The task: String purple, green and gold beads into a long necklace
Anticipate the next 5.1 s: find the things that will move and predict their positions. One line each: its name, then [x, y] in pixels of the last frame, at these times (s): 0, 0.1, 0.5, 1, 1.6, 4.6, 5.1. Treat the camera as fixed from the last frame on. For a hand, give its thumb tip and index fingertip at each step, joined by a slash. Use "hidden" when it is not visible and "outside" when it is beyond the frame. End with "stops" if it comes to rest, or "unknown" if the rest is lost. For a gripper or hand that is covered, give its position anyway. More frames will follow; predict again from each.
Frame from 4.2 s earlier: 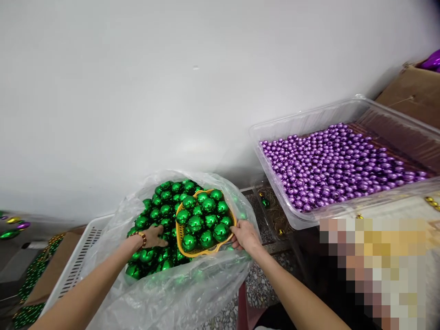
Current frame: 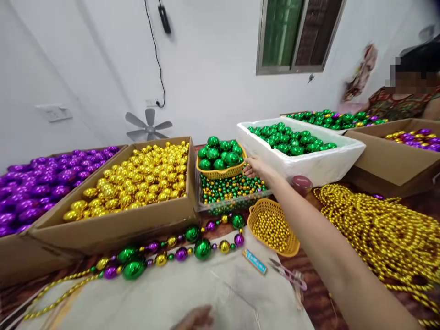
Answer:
long needle with thread: [225, 281] [225, 281] [225, 281] [224, 316] [228, 314] hidden hidden
small green bead: hidden hidden hidden hidden hidden [215, 291] outside
right hand: [241, 160]/[241, 164] [246, 167]/[245, 171] [262, 296]/[266, 303] [260, 307]/[257, 310] [271, 310]/[269, 315] unknown

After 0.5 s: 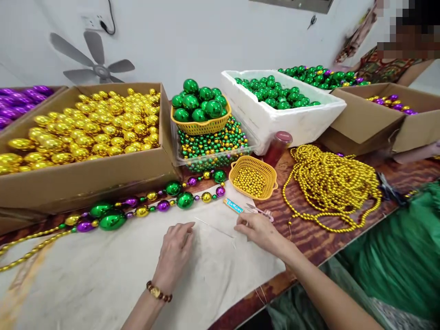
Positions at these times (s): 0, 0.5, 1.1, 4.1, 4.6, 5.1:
long needle with thread: [215, 228] [204, 242] [209, 240] hidden hidden [159, 272]
small green bead: hidden hidden hidden [195, 225] [193, 259] [208, 258]
left hand: [194, 234]/[198, 226] [179, 255]/[184, 246] [172, 264]/[179, 250] [191, 228]/[199, 220] [193, 255]/[202, 246] [181, 251]/[193, 239]
right hand: [238, 227]/[241, 231] [236, 235]/[233, 237] [244, 236]/[242, 239] unknown

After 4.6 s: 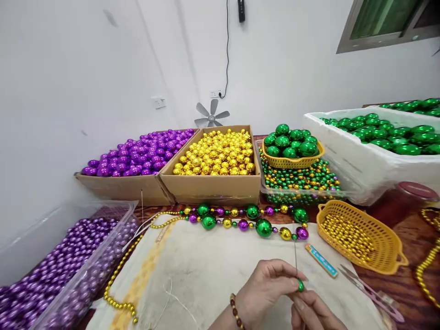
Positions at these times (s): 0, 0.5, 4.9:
small green bead: [300, 286] [303, 298] hidden
left hand: [304, 282]/[308, 278] [288, 270]/[291, 265] [256, 226]/[258, 217]

